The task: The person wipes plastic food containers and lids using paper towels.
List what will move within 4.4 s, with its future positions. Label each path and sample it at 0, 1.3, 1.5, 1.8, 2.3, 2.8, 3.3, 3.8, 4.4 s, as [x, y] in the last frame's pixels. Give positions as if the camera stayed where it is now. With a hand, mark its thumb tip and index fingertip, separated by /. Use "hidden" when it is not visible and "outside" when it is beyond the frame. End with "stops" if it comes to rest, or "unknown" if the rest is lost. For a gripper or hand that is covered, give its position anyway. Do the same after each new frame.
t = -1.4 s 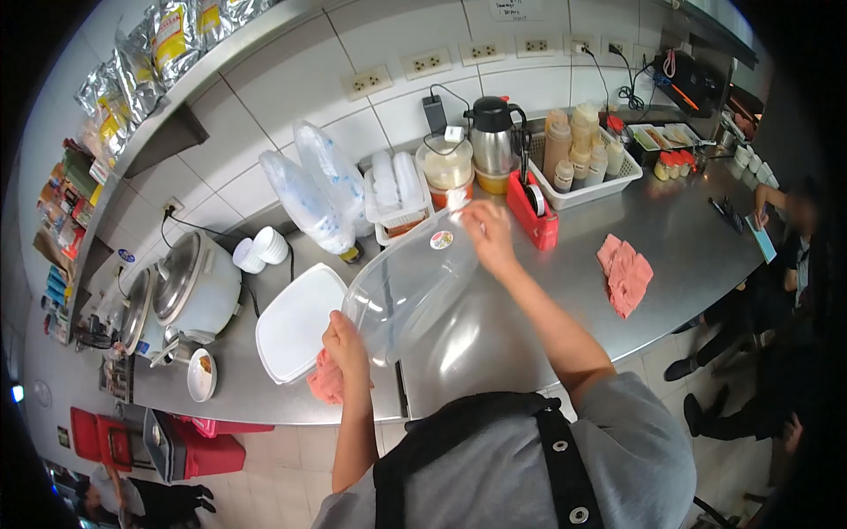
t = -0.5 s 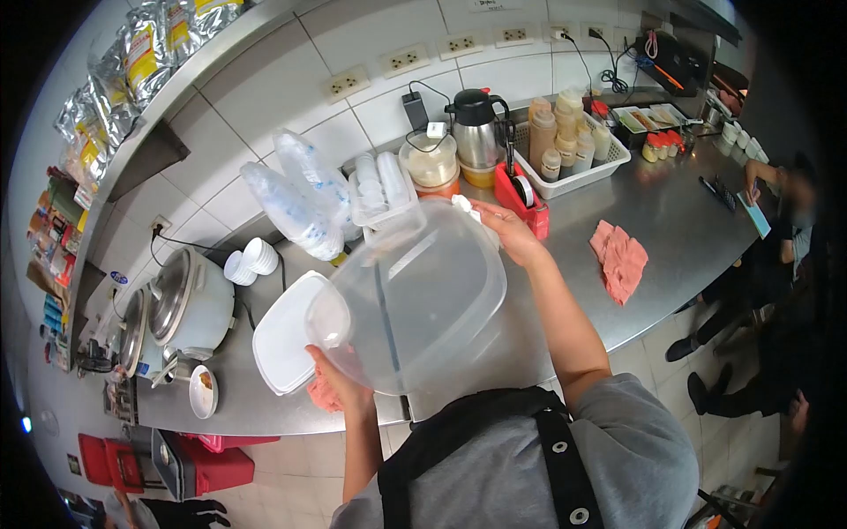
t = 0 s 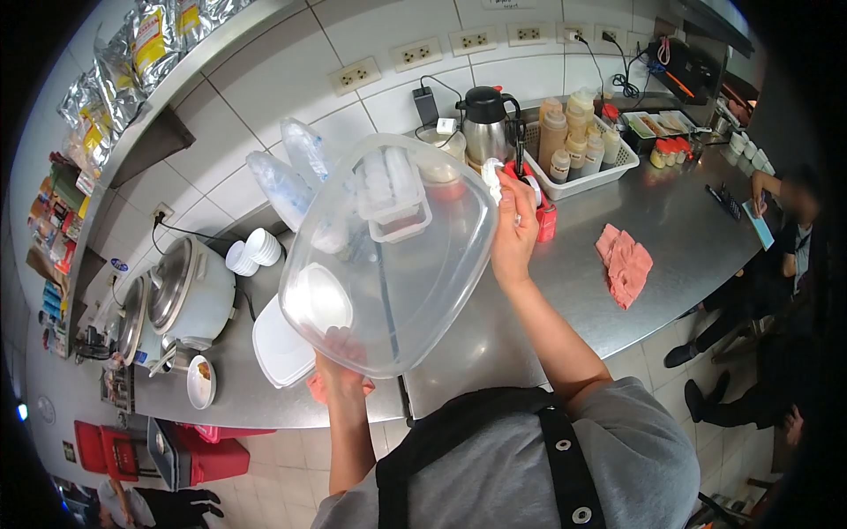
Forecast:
clear plastic food container: [389, 254] [408, 272] [418, 284] [443, 306] [465, 293] stops
white plastic lid: [294, 328] [294, 328] [294, 328] [294, 328] [294, 328] [294, 328] [302, 320] [292, 327] [387, 303]
white paper towel: [492, 180] [387, 244] [420, 200] [512, 210] [397, 306] [412, 321] [470, 300] [455, 282] [434, 202]
left hand: [314, 327]/[333, 327] [368, 298]/[382, 318] [361, 312]/[373, 335] [411, 366]/[378, 367] [380, 303]/[390, 279] [303, 326]/[293, 319] [277, 376]/[279, 375] [288, 413]/[282, 392] [312, 373]/[325, 354]
right hand: [505, 192]/[497, 174] [380, 248]/[370, 233] [419, 198]/[411, 192] [510, 195]/[507, 196] [409, 305]/[407, 298] [423, 324]/[418, 318] [459, 281]/[452, 279] [456, 251]/[442, 254] [444, 215]/[440, 197]

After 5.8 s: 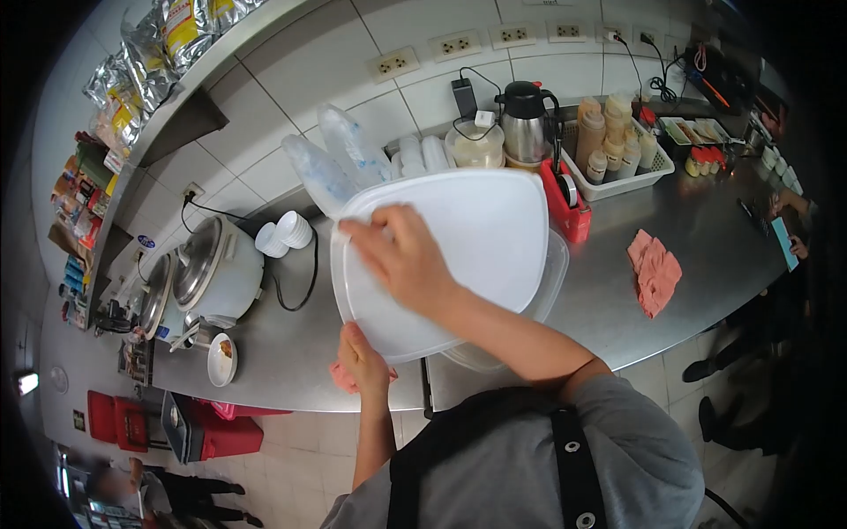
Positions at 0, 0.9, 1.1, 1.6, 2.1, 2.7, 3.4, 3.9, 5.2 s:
white plastic lid: [443, 262] [450, 284] [466, 297] [453, 298] [443, 294] [388, 227] [355, 228] [437, 252] [391, 230]
white paper towel: hidden [395, 250] [428, 238] [523, 262] [523, 287] [461, 306] [471, 272] [377, 224] [447, 320]
left hand: [346, 325]/[366, 329] [370, 286]/[371, 309] [383, 284]/[383, 309] [369, 296]/[376, 319] [353, 305]/[370, 327] [301, 319]/[319, 301] [292, 320]/[306, 302] [322, 290]/[356, 265] [299, 291]/[322, 266]
right hand: [365, 245]/[350, 225] [410, 254]/[396, 242] [432, 249]/[421, 236] [513, 222]/[518, 219] [528, 253]/[531, 253] [463, 265]/[469, 269] [461, 227]/[451, 222] [382, 236]/[375, 215] [414, 350]/[395, 341]

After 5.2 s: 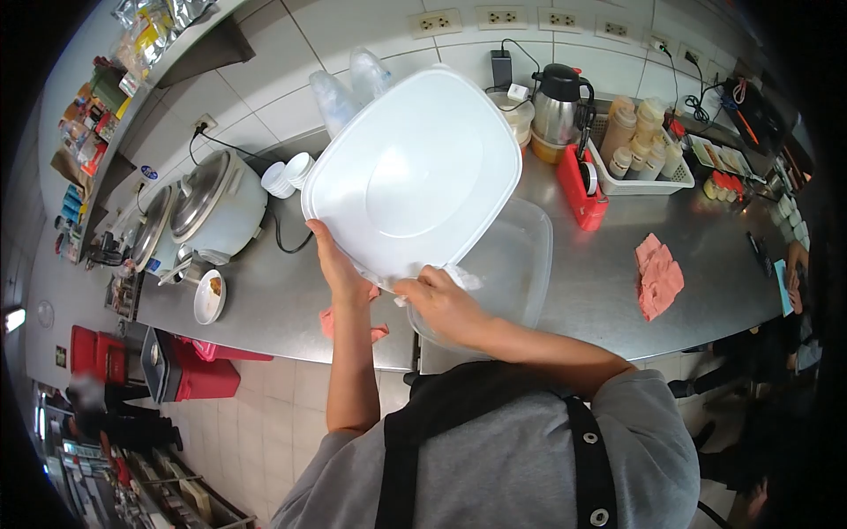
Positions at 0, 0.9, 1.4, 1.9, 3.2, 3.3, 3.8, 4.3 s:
white plastic lid: [412, 179] [404, 179] [405, 175] [410, 175] [402, 186] [439, 221] [444, 258] [445, 260]
white paper towel: [457, 278] [446, 273] [426, 295] [494, 227] [469, 290] [529, 259] [522, 242] [430, 290]
left hand: [308, 223]/[335, 203] [307, 230]/[339, 206] [297, 233]/[325, 206] [289, 224]/[320, 194] [388, 254]/[372, 264] [418, 302]/[411, 299] [388, 308]/[383, 301] [359, 282]/[382, 274]
right hand: [417, 303]/[399, 291] [385, 302]/[373, 281] [444, 299]/[431, 288] [510, 233]/[497, 220] [477, 255]/[467, 246] [544, 223]/[535, 215] [532, 201]/[523, 189] [445, 300]/[437, 279]

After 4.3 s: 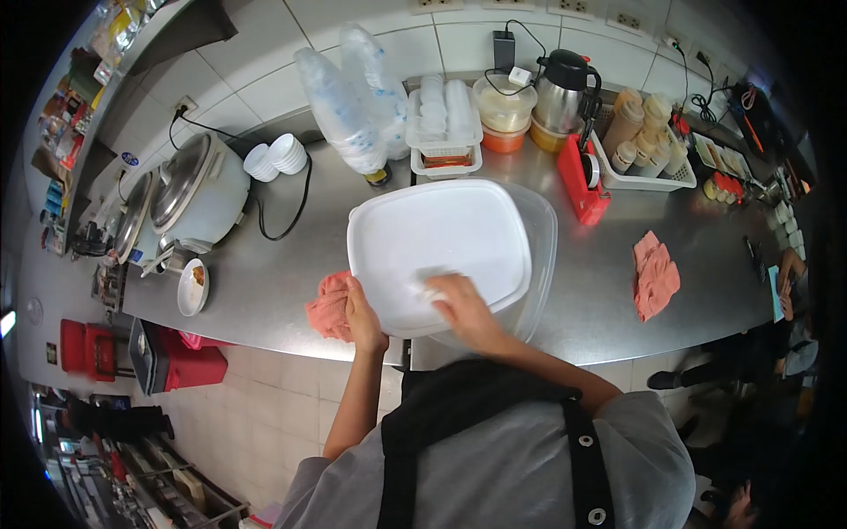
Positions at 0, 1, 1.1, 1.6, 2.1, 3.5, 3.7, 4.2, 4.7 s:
white plastic lid: [439, 255] [451, 215] [447, 214] [459, 249] [472, 255] [471, 235] [468, 218] [431, 195] [398, 203]
white paper towel: [423, 290] [362, 271] [361, 291] [382, 217] hidden [371, 267] [362, 215] [359, 310] [433, 260]
left hand: [347, 280]/[372, 269] [338, 262]/[360, 262] [327, 262]/[350, 258] [333, 248]/[350, 242] [374, 289]/[362, 248] [332, 254]/[356, 244] [337, 247]/[354, 228] [294, 247]/[318, 226] [288, 246]/[306, 224]
right hand: [440, 300]/[431, 278] [369, 269]/[356, 247] [368, 285]/[353, 268] [387, 205]/[368, 193] [376, 267]/[367, 259] [373, 273]/[357, 245] [360, 214]/[354, 179] [371, 312]/[350, 296] [418, 249]/[400, 230]

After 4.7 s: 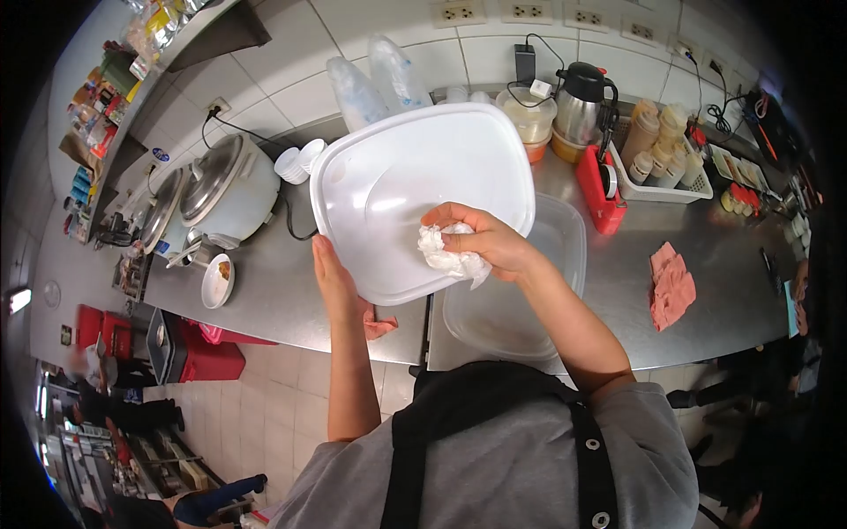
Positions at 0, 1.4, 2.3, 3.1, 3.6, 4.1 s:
white plastic lid: [422, 202] [390, 161] [413, 148] [390, 164] [385, 153] [374, 154]
white paper towel: [453, 254] [376, 313] [395, 297] [381, 324] [433, 263] [376, 320]
left hand: [318, 236]/[335, 219] [278, 252]/[305, 234] [281, 254]/[307, 213] [272, 266]/[292, 220] [255, 253]/[281, 218] [259, 262]/[290, 240]
right hand: [439, 243]/[423, 226] [378, 310]/[364, 289] [381, 281]/[365, 262] [386, 319]/[367, 301] [413, 248]/[396, 234] [375, 316]/[357, 290]

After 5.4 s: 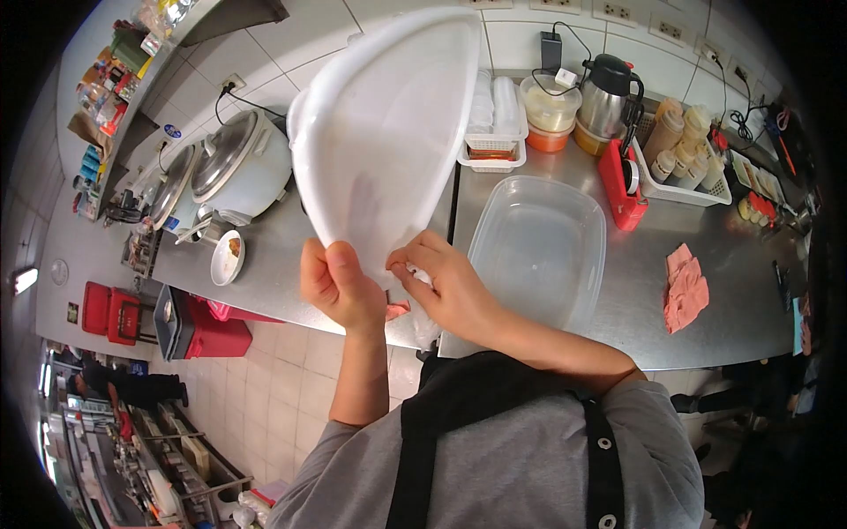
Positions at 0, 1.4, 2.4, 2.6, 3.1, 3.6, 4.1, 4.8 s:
white plastic lid: [384, 139] [404, 135] [450, 164] [474, 183] [434, 170] [391, 173] [383, 174] [461, 250]
white paper towel: [420, 311] [461, 241] [396, 211] [403, 209] [411, 219] [511, 139] [597, 220] [597, 267]
left hand: [324, 239]/[344, 267] [355, 220]/[360, 236] [352, 226]/[369, 223] [392, 231]/[393, 221] [363, 242]/[346, 214] [327, 256]/[309, 228] [309, 247]/[302, 242] [421, 300]/[390, 297]
right hand: [401, 277]/[395, 261] [444, 212]/[435, 214] [401, 226]/[396, 196] [418, 212]/[396, 191] [428, 227]/[406, 202] [514, 153]/[503, 128] [602, 220]/[595, 200] [593, 273]/[602, 258]

